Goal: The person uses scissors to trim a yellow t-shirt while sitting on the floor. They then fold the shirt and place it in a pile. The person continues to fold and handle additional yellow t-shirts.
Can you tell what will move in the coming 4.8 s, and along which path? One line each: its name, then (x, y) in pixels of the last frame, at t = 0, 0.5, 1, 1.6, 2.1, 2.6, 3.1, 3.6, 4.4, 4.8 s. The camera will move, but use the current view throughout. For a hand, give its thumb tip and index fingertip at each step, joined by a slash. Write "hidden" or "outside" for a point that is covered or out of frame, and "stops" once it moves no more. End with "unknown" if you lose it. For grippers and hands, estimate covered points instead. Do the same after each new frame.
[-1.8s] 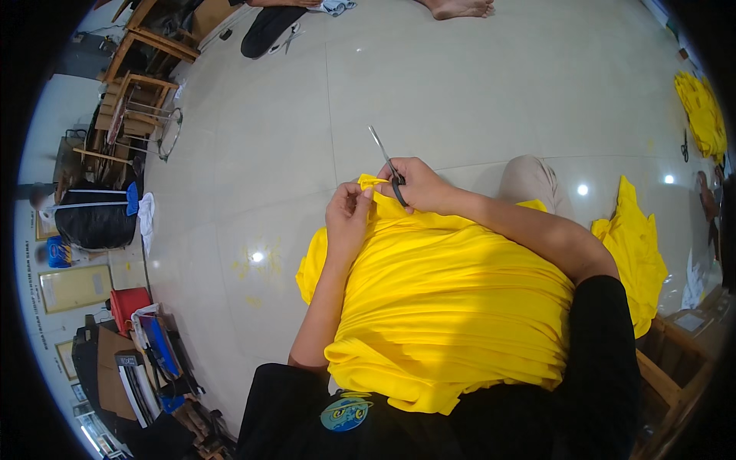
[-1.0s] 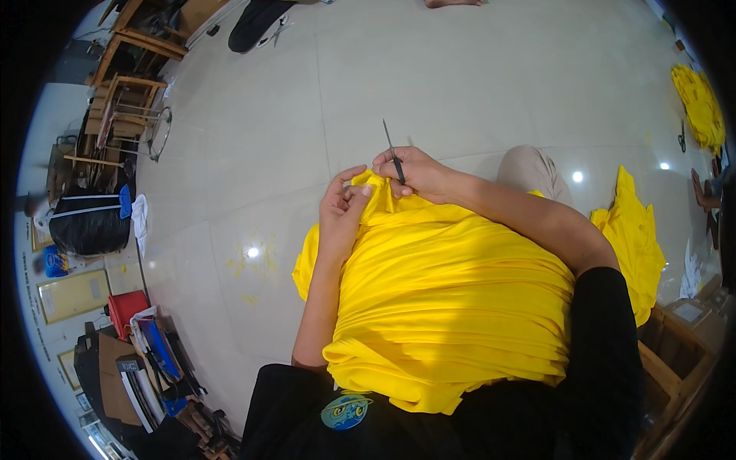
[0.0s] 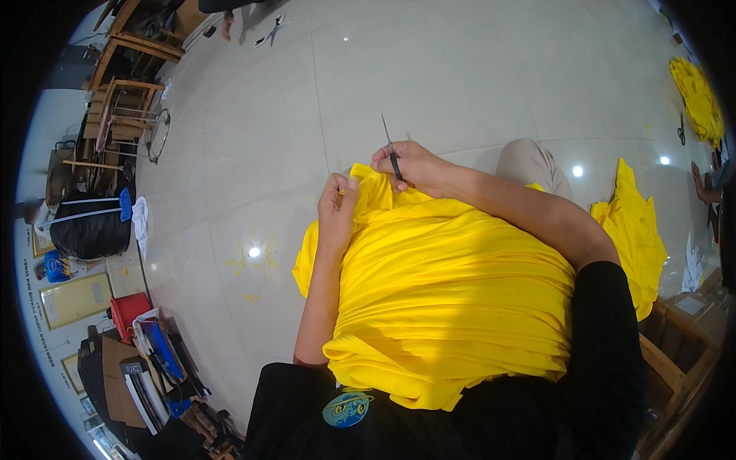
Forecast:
black-handled scissors: (392, 153) (394, 151) (393, 151) (400, 170) (366, 159) (366, 165) (397, 186) (389, 194) (379, 193) (378, 193)
left hand: (352, 182)/(353, 186) (362, 184)/(360, 188) (345, 176)/(352, 188) (342, 175)/(352, 186) (348, 174)/(359, 187) (356, 177)/(364, 180) (339, 173)/(351, 175) (336, 172)/(348, 177) (351, 179)/(354, 183) (349, 178)/(354, 183)
right hand: (377, 167)/(374, 166) (380, 166)/(376, 165) (378, 165)/(376, 165) (385, 193)/(388, 190) (369, 187)/(367, 175) (347, 194)/(349, 189) (389, 209)/(392, 214) (413, 218)/(408, 205) (399, 217)/(401, 209) (399, 216)/(399, 210)

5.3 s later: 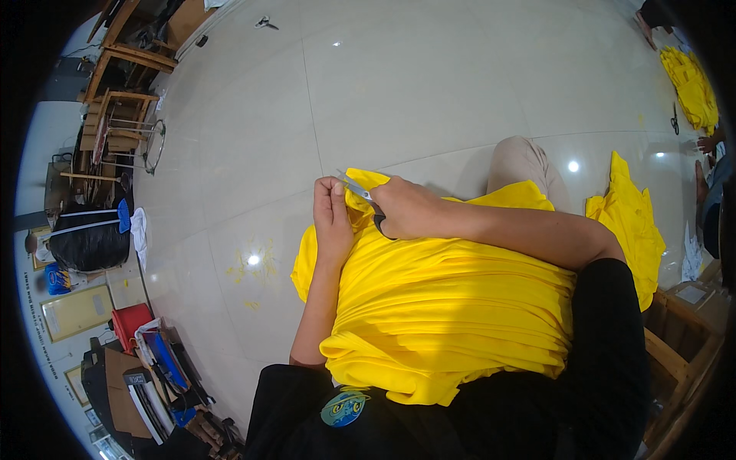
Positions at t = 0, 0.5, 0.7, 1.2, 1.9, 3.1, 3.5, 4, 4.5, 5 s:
black-handled scissors: (368, 197) (380, 170) (384, 171) (389, 198) (375, 197) (366, 164) (372, 153) (392, 147) (389, 173) (379, 173)
left hand: (338, 185)/(342, 191) (336, 176)/(346, 173) (349, 182)/(350, 178) (339, 182)/(346, 183) (343, 184)/(343, 187) (344, 180)/(347, 184) (347, 164)/(349, 169) (347, 159)/(352, 164) (350, 159)/(355, 164) (356, 162)/(357, 164)
right hand: (383, 221)/(387, 214) (386, 192)/(391, 185) (391, 194)/(396, 185) (411, 217)/(408, 211) (394, 219)/(395, 209) (368, 189)/(370, 171) (370, 174)/(374, 162) (379, 163)/(382, 157) (417, 181)/(411, 179) (399, 183)/(400, 183)

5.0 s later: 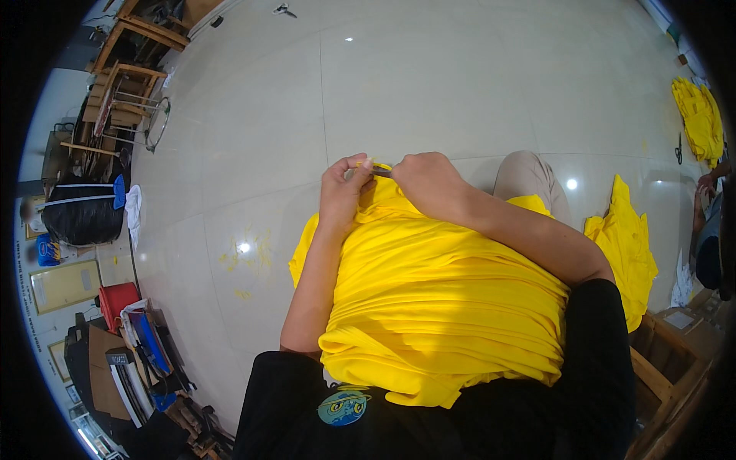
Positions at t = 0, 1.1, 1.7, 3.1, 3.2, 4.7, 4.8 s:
black-handled scissors: (390, 172) (388, 160) (406, 174) (389, 203) stops
left hand: (368, 160)/(367, 161) (225, 242)/(211, 247) (373, 204)/(370, 196) (350, 219)/(346, 210) (341, 216)/(338, 207) (221, 233)/(220, 231) (215, 225)/(212, 220)
right hand: (409, 185)/(410, 185) (373, 181)/(385, 177) (401, 201)/(394, 194) (384, 235)/(389, 221) (385, 240)/(390, 225) (388, 238)/(389, 225) (385, 238)/(383, 224)

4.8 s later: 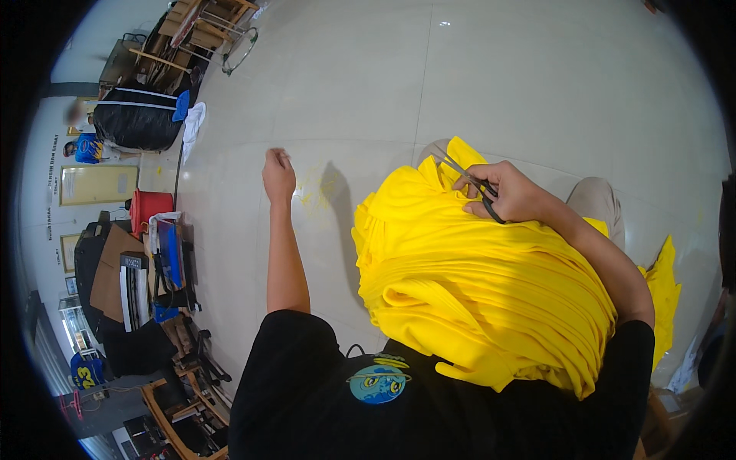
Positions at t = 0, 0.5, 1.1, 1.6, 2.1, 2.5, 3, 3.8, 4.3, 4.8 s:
black-handled scissors: (475, 182) (468, 198) (462, 216) (495, 128) (484, 148) (486, 144) (487, 145) (491, 140) stops
left hand: (285, 154)/(282, 149) (427, 150)/(423, 153) (448, 156)/(433, 156) (455, 159)/(450, 154) (450, 161)/(449, 141) (459, 164)/(461, 156) (456, 157)/(454, 159) (462, 147)/(448, 140) (455, 155)/(450, 160) (446, 153)/(452, 145)
right hand: (466, 212)/(466, 199) (475, 231)/(459, 216) (475, 244)/(448, 238) (478, 161)/(476, 152) (469, 170)/(474, 164) (475, 165)/(478, 162) (470, 166)/(473, 164) (472, 154)/(476, 157) (470, 152)/(471, 155) (472, 148)/(471, 149)

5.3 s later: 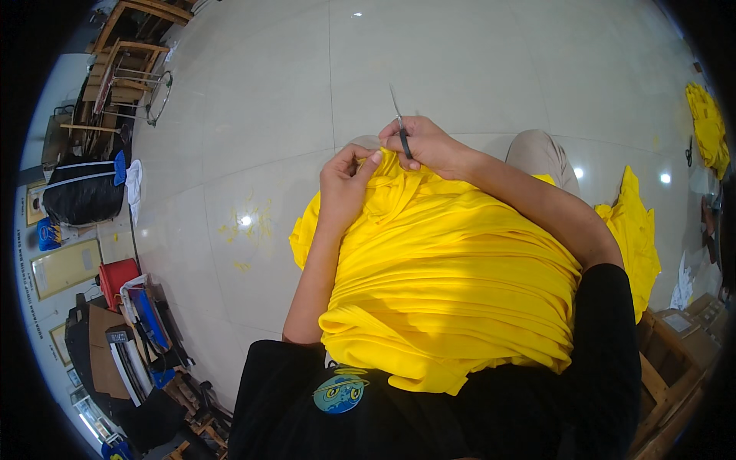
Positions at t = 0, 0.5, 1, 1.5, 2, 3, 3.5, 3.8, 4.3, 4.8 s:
black-handled scissors: (401, 127) (412, 149) (405, 158) (395, 154) (389, 154) (412, 148) (427, 161) (410, 164) (403, 164) (390, 160)
left hand: (376, 155)/(375, 157) (357, 147)/(360, 153) (361, 146)/(360, 154) (369, 148)/(364, 157) (370, 152)/(365, 159) (359, 145)/(370, 153) (364, 148)/(366, 152) stops
right hand: (382, 144)/(381, 142) (424, 171)/(420, 152) (430, 176)/(428, 167) (420, 174)/(419, 169) (412, 170)/(411, 170) (432, 164)/(430, 150) (445, 175)/(441, 162) (432, 183)/(430, 170) (430, 181)/(426, 173) (411, 172)/(409, 167)

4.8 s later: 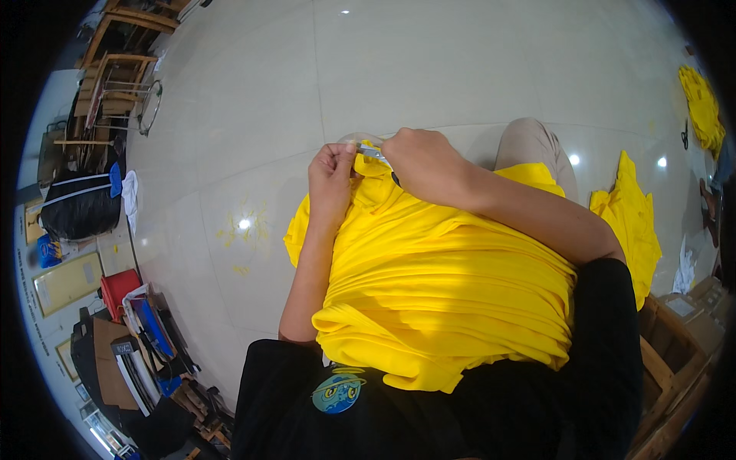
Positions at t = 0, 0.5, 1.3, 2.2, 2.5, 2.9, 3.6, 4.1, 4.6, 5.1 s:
black-handled scissors: (382, 155) (378, 149) (378, 137) (382, 122) (400, 120) (405, 140) (387, 143) (392, 147) (421, 143) (419, 97)
left hand: (351, 141)/(355, 152) (352, 143)/(355, 155) (349, 143)/(348, 143) (357, 141)/(346, 137) (358, 140)/(346, 136) (350, 141)/(343, 136) (367, 148)/(360, 139) (371, 154)/(365, 144) (362, 150)/(353, 145) (196, 191)/(180, 191)
right hand: (403, 166)/(400, 161) (400, 166)/(399, 157) (374, 171)/(385, 154) (377, 141)/(380, 130) (382, 134)/(388, 132) (424, 149)/(420, 141) (415, 156)/(412, 155) (414, 159)/(415, 160) (445, 154)/(437, 143) (428, 125)/(431, 109)

